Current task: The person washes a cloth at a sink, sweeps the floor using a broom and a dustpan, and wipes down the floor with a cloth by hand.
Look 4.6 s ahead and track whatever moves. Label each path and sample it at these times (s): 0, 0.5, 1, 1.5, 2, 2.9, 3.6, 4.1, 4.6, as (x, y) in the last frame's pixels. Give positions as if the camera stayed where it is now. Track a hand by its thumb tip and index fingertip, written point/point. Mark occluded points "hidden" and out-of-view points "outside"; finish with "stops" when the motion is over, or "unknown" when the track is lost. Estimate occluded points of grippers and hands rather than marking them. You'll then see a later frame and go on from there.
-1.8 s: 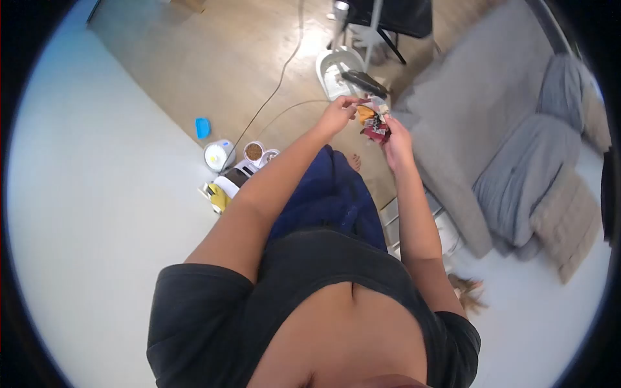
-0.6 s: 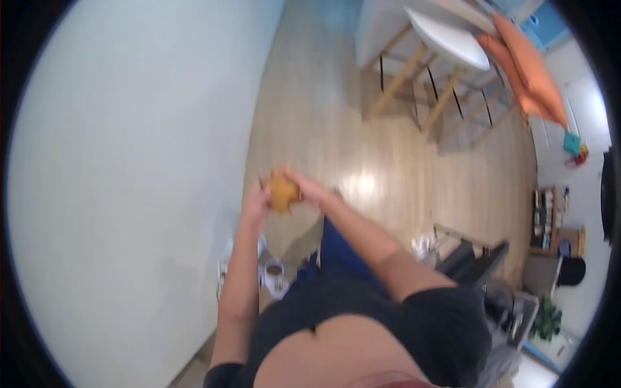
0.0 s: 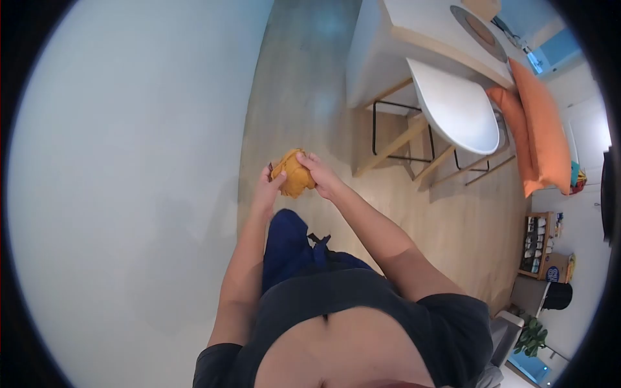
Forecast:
mustard-yellow patterned cloth: (293, 174) (295, 28) outside outside outside outside outside outside outside
left hand: (284, 172)/(280, 163) (287, 26)/(290, 30) outside outside outside outside outside outside outside
right hand: (300, 153)/(296, 158) (306, 17)/(303, 22) outside outside outside outside outside outside outside

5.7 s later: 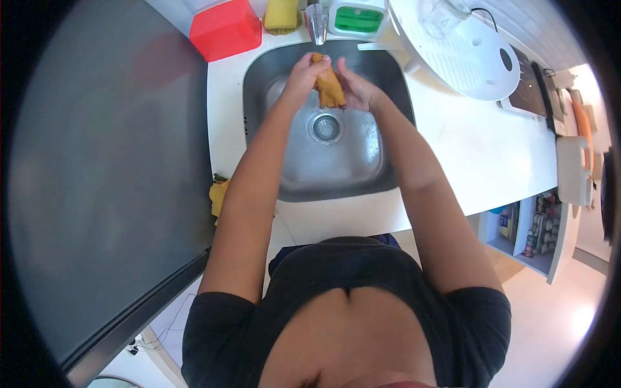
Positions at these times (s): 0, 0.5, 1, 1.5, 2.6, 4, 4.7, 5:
mustard-yellow patterned cloth: (328, 83) (346, 92) hidden hidden (250, 131) (232, 48) (227, 69) (262, 30)
red plastic container: (226, 30) (226, 30) (226, 30) (226, 30) (238, 36) (204, 15) (200, 14) (207, 19)
left hand: (329, 61)/(327, 59) (365, 90)/(368, 86) (354, 79)/(353, 94) (346, 91)/(337, 101) (218, 39)/(216, 41) (196, 0)/outside (190, 2)/outside (195, 11)/outside
right hand: (337, 60)/(318, 76) (316, 112)/(320, 111) (321, 114)/(319, 113) (312, 127)/(315, 126) (237, 123)/(239, 97) (215, 59)/(216, 37) (210, 83)/(209, 67) (238, 35)/(243, 24)

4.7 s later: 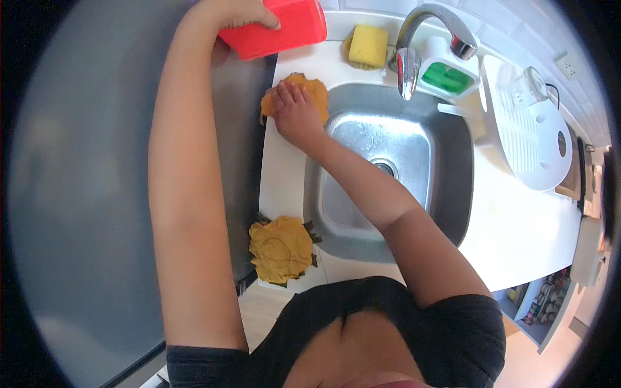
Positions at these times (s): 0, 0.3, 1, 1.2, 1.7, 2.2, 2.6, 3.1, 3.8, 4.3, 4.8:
mustard-yellow patterned cloth: (296, 98) (338, 61) (340, 86) (333, 86) (369, 102) (317, 119) (297, 128) stops
red plastic container: (276, 27) (282, 33) (304, 45) (303, 45) (302, 47) (300, 60) stops
yellow sponge: (369, 45) (369, 45) (369, 45) (369, 45) (369, 45) (369, 45) (369, 45) (369, 45) (369, 45) (375, 57) (390, 158)
olive-green scouring pad: (356, 58) (356, 58) (356, 58) (356, 58) (356, 58) (356, 58) (356, 58) (356, 58) (356, 58) (369, 102) (380, 149)
left hand: (277, 22)/outside (279, 32)/outside (295, 56)/(315, 16) (302, 52)/(312, 16) (299, 55)/(309, 20) (292, 39)/(285, 3) (317, 122)/(321, 104) (394, 138)/(392, 131) (368, 72)/(352, 72) (380, 59)/(358, 54) (383, 185)/(376, 155)
right hand: (276, 110)/(277, 92) (313, 61)/(319, 50) (353, 84)/(349, 76) (345, 91)/(339, 84) (373, 112)/(372, 104) (315, 115)/(321, 101) (363, 137)/(365, 132) (412, 85)/(404, 82) (396, 101)/(390, 103) (406, 101)/(404, 100) (378, 167)/(396, 145)

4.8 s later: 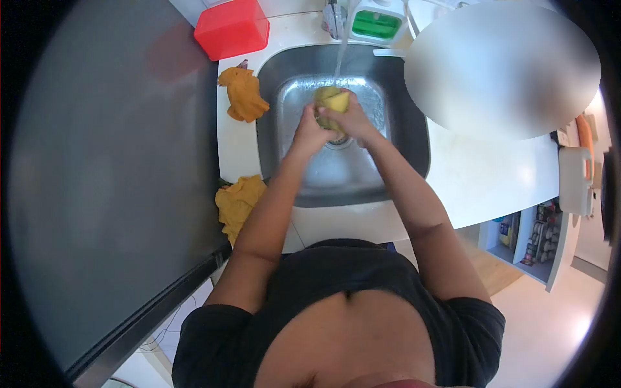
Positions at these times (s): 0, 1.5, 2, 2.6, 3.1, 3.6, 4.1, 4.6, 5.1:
mustard-yellow patterned cloth: (244, 93) (244, 93) (244, 93) (240, 82) (296, 74) (299, 17) (299, 48) (296, 24) (291, 51)
yellow sponge: (336, 104) (274, 29) hidden hidden outside stops
olive-green scouring pad: (325, 99) (222, 5) hidden hidden (219, 16) stops
left hand: (333, 129)/(320, 103) (227, 20)/outside (221, 37)/(214, 37) (254, 88)/(246, 77) (287, 75)/(289, 60) (258, 66)/(261, 58) (263, 74)/(266, 67) (266, 78)/(269, 73) (286, 80)/(288, 76)
right hand: (323, 112)/(340, 93) (269, 44)/(281, 15) (243, 41)/(246, 28) (325, 132)/(325, 140) (289, 67)/(290, 54) (282, 14)/(281, 1) (302, 46)/(301, 42) (298, 16)/(303, 14) (297, 47)/(300, 37)

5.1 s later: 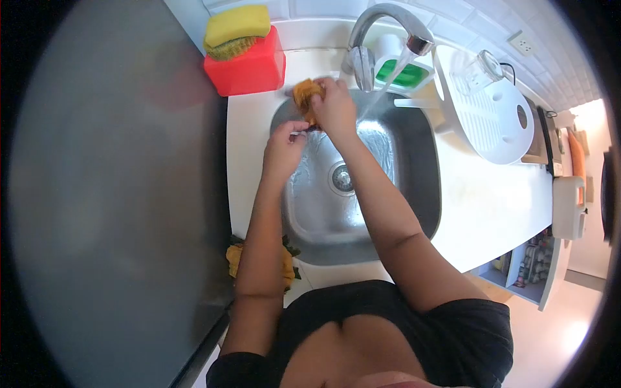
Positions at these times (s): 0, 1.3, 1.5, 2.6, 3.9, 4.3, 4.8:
mustard-yellow patterned cloth: (310, 98) (312, 47) (311, 35) (305, 80) (345, 136) (354, 140) (354, 142)
left hand: (303, 133)/(305, 127) (292, 148)/(293, 142) (287, 149)/(289, 142) (300, 154)/(302, 147) (338, 133)/(325, 117) (353, 125)/(352, 120) (355, 122)/(354, 113)
right hand: (317, 95)/(322, 82) (298, 47)/(303, 44) (295, 36)/(300, 33) (304, 91)/(305, 81) (345, 124)/(344, 128) (355, 117)/(352, 117) (354, 95)/(363, 110)

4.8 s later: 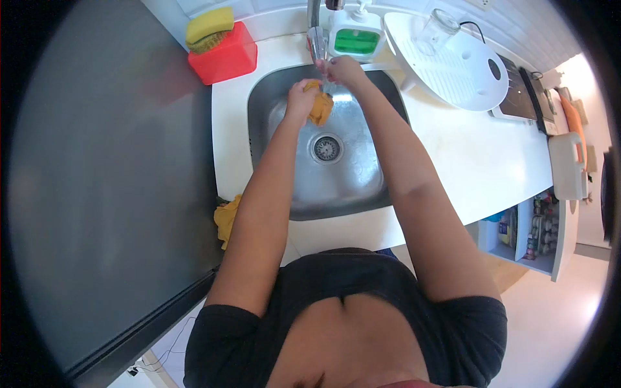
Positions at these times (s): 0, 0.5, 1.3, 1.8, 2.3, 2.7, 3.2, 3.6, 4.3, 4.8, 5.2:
mustard-yellow patterned cloth: (319, 104) (327, 120) (307, 113) (294, 110) (229, 103) (226, 109) (226, 109) (226, 109) hidden hidden hidden
left hand: (319, 87)/(318, 81) (340, 109)/(342, 108) (334, 95)/(331, 109) (287, 82)/(292, 88) (230, 83)/(223, 78) (283, 113)/(288, 108) (327, 145)/(332, 136) (445, 174)/(454, 157) (516, 305)/(518, 300) (530, 307)/(530, 306) (553, 293)/(556, 292)
right hand: (313, 64)/(327, 78) (310, 129)/(309, 125) (307, 133)/(312, 131) (332, 131)/(331, 116) (343, 157)/(337, 147) (356, 142)/(349, 127) (366, 152)/(369, 148) (472, 214)/(482, 194) (520, 304)/(521, 303) (528, 316)/(528, 317) (549, 307)/(552, 306)

